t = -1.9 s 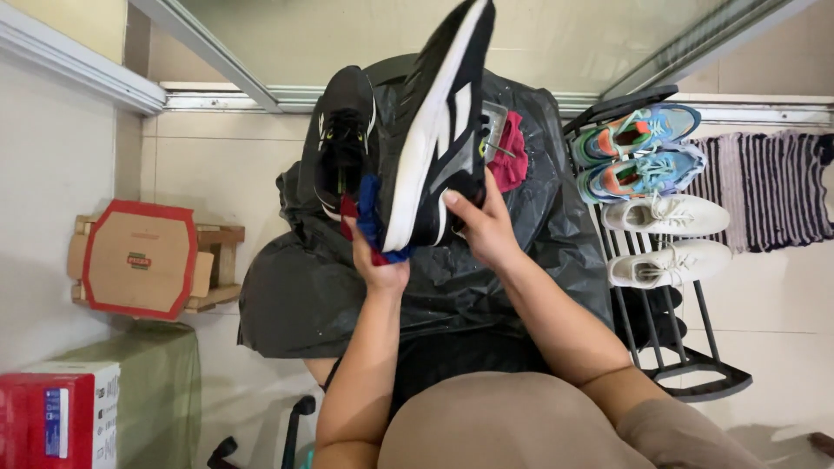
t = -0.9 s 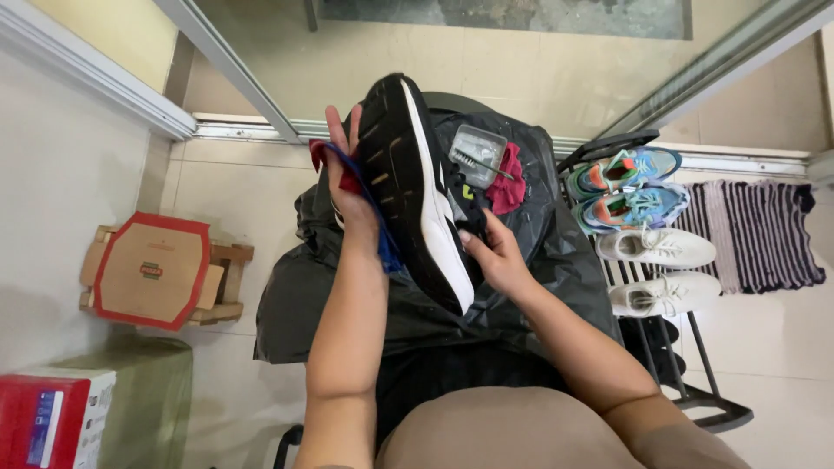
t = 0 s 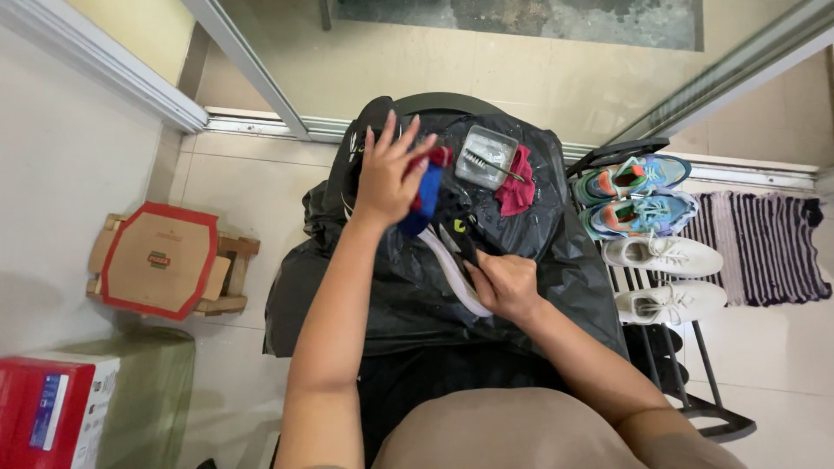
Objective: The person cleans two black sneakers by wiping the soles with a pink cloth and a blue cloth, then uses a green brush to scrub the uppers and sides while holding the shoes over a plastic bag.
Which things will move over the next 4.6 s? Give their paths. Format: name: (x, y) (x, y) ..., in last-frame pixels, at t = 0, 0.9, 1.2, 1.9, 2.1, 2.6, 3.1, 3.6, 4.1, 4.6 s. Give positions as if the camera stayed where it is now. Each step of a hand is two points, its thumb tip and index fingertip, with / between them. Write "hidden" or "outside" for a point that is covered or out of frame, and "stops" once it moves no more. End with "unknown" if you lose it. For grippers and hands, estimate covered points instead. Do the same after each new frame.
black sneaker with white sole: (437, 228) (413, 203) (382, 212) (390, 219) (407, 234) (379, 228) (386, 223) (387, 217) (385, 216) (391, 209)
blue and red cloth: (425, 190) (479, 226) (440, 220) (466, 209) (490, 200) (534, 192) (435, 232) (440, 204) (432, 213) (433, 208)
left hand: (426, 163)/(437, 140) (409, 207)/(416, 201) (387, 226)/(396, 221) (345, 251)/(356, 241) (340, 258)/(352, 248) (332, 273)/(346, 259) (334, 285)/(347, 267) (339, 290)/(353, 268) (345, 293)/(359, 266) (343, 296)/(358, 263)
right hand: (469, 264)/(471, 259) (455, 255)/(458, 242) (482, 221)/(488, 183) (496, 189)/(492, 186) (535, 161)/(528, 158) (583, 168)/(568, 146) (448, 232)/(432, 227) (446, 211)/(429, 200) (442, 221)/(422, 215) (447, 224)/(428, 214)

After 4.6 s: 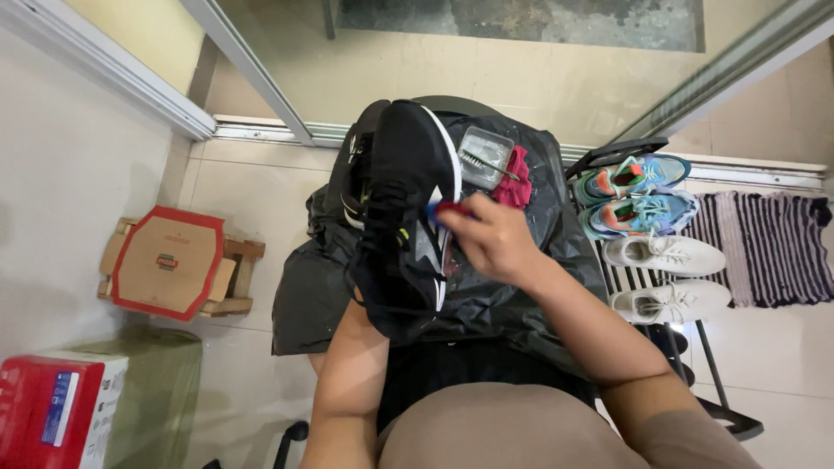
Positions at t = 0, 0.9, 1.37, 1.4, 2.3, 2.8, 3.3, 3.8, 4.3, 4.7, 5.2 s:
black sneaker with white sole: (404, 215) (395, 205) (392, 204) (393, 202) (386, 201) (395, 203) (423, 223) (439, 232) (458, 230) (452, 225) (450, 216)
blue and red cloth: (447, 214) (452, 210) (452, 207) (458, 197) (435, 236) (447, 182) (473, 110) (480, 147) (510, 179) (471, 185) (460, 189)
left hand: (357, 301)/(371, 269) (351, 310)/(368, 267) (353, 313)/(369, 265) (353, 313)/(369, 264) (358, 324)/(375, 264) (363, 327)/(381, 263) (402, 283)/(420, 212) (425, 267)/(446, 189) (452, 277)/(451, 186) (462, 237)/(425, 183) (465, 229)/(427, 184)
right hand: (461, 229)/(442, 219) (459, 220)/(444, 211) (462, 218)/(447, 209) (464, 209)/(451, 198) (445, 244)/(427, 241) (452, 192)/(438, 177) (477, 124)/(467, 90) (493, 159)/(467, 139) (507, 209)/(497, 188) (460, 203)/(468, 208) (457, 208)/(458, 212)

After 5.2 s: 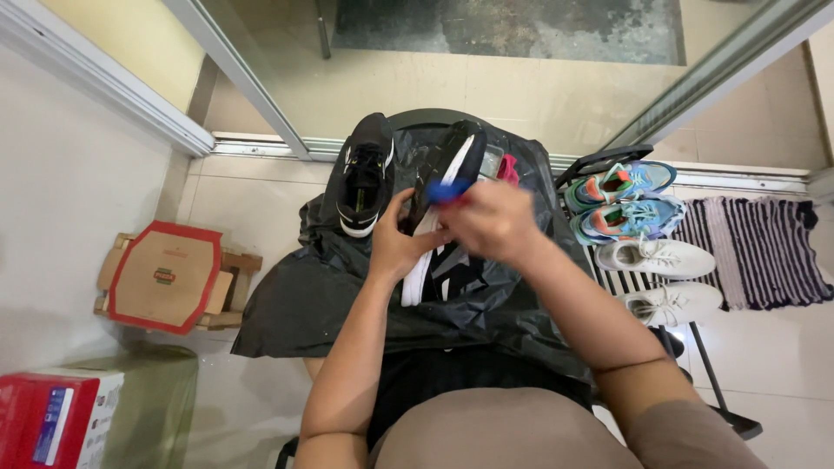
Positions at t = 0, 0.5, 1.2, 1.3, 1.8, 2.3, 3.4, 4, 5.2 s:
black sneaker with white sole: (440, 221) (441, 216) (441, 227) (436, 224) (440, 221) (441, 199) (432, 166) (426, 156) (421, 161)
blue and red cloth: (447, 194) (434, 214) (474, 150) (438, 183) (486, 133) (480, 224) (433, 222) (435, 207) (439, 214)
left hand: (454, 234)/(418, 192) (443, 227)/(416, 192) (450, 235)/(414, 199) (443, 227)/(412, 197) (445, 232)/(411, 200) (430, 219)/(415, 183) (441, 246)/(391, 182) (431, 236)/(381, 172) (426, 236)/(375, 177)
right hand: (444, 212)/(446, 216) (426, 230)/(448, 241) (465, 161)/(461, 154) (433, 202)/(444, 205) (480, 135)/(476, 122) (463, 192)/(454, 193) (437, 235)/(433, 231) (442, 227)/(433, 221) (444, 231)/(432, 217)

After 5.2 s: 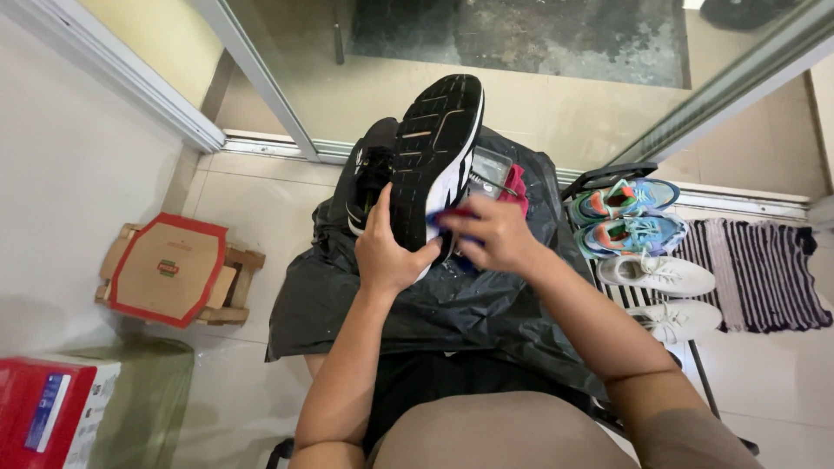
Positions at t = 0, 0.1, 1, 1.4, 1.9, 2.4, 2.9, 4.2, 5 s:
black sneaker with white sole: (435, 169) (434, 168) (441, 170) (439, 169) (440, 170) (439, 172) (442, 170) (435, 165) (391, 170)
blue and red cloth: (451, 221) (457, 195) (462, 193) (449, 218) (458, 194) (450, 231) (456, 198) (430, 272) (458, 247)
left hand: (437, 243)/(389, 182) (437, 240)/(388, 180) (440, 240)/(394, 180) (436, 241)/(392, 179) (438, 239)/(393, 180) (434, 241)/(393, 181) (437, 242)/(394, 183) (417, 219)/(415, 192) (378, 219)/(388, 211)
right hand: (455, 239)/(443, 224) (461, 216)/(450, 202) (465, 211)/(455, 200) (458, 236)/(443, 225) (463, 214)/(452, 201) (455, 247)/(442, 234) (461, 220)/(449, 205) (431, 281)/(444, 293) (450, 264)/(444, 216)

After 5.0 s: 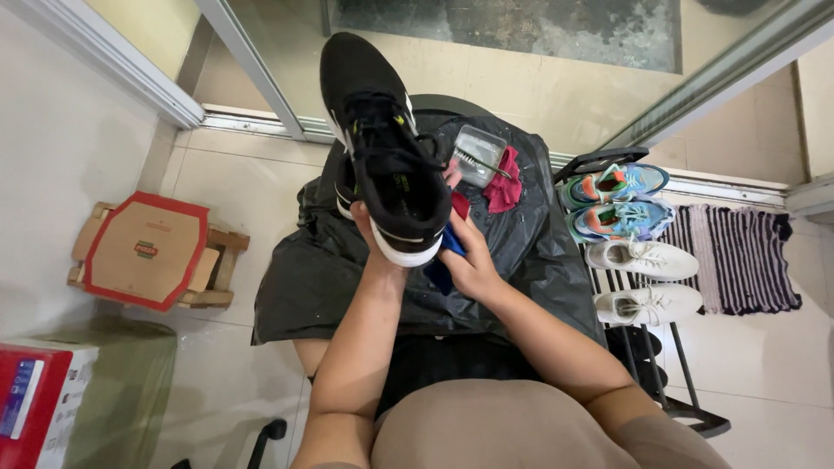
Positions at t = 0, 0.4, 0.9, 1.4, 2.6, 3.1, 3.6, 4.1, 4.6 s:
black sneaker with white sole: (384, 150) (386, 154) (372, 162) (364, 170) (404, 175) (377, 165) (391, 167) (367, 171) (355, 165)
blue and red cloth: (452, 232) (446, 292) (480, 203) (497, 196) (596, 156) (490, 211) (473, 233) (453, 245) (477, 209)
left hand: (370, 202)/(381, 193) (378, 212)/(382, 204) (414, 236)/(412, 196) (456, 219)/(429, 189) (427, 236)/(404, 196) (410, 216)/(372, 185) (425, 234)/(376, 188) (362, 217)/(363, 191) (348, 213)/(375, 188)
right hand: (443, 249)/(438, 200) (439, 260)/(431, 248) (458, 282)/(473, 193) (452, 262)/(495, 180) (679, 129)/(637, 114) (466, 223)/(482, 181) (469, 190)/(446, 197) (423, 282)/(442, 247) (472, 228)/(477, 205)

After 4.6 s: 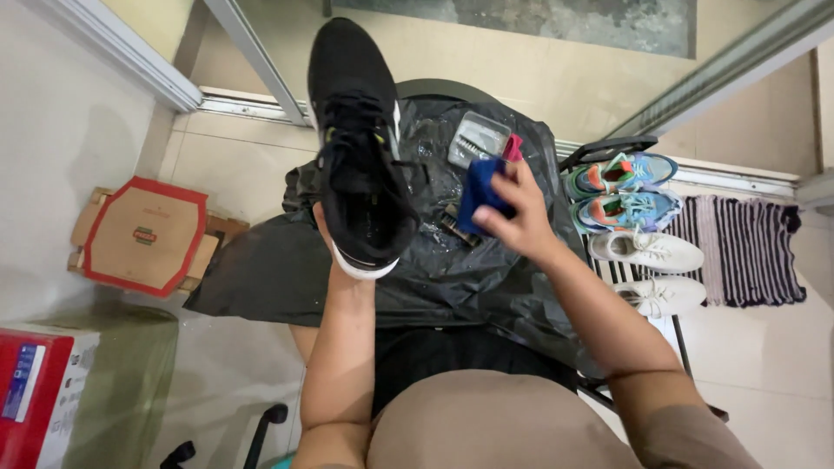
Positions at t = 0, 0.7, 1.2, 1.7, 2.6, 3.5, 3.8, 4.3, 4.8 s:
black sneaker with white sole: (357, 146) (368, 156) (425, 184) (455, 212) (451, 53) stops
blue and red cloth: (483, 193) (445, 264) (489, 222) (468, 249) (433, 292) (430, 286) (438, 284) (462, 260) (522, 222)
left hand: (350, 196)/(378, 171) (390, 205)/(408, 187) (408, 237)/(422, 222) (431, 249)/(444, 244) (438, 302)/(437, 294) (438, 288)/(438, 277) (440, 276)/(440, 267) (457, 270)/(451, 237) (387, 196)/(377, 181)
right hand: (477, 212)/(483, 189) (442, 289)/(419, 230) (483, 207)/(479, 192) (475, 226)/(490, 223) (464, 83)/(470, 89) (456, 90)/(499, 60) (438, 206)/(442, 178) (472, 254)/(474, 231) (531, 212)/(564, 202)

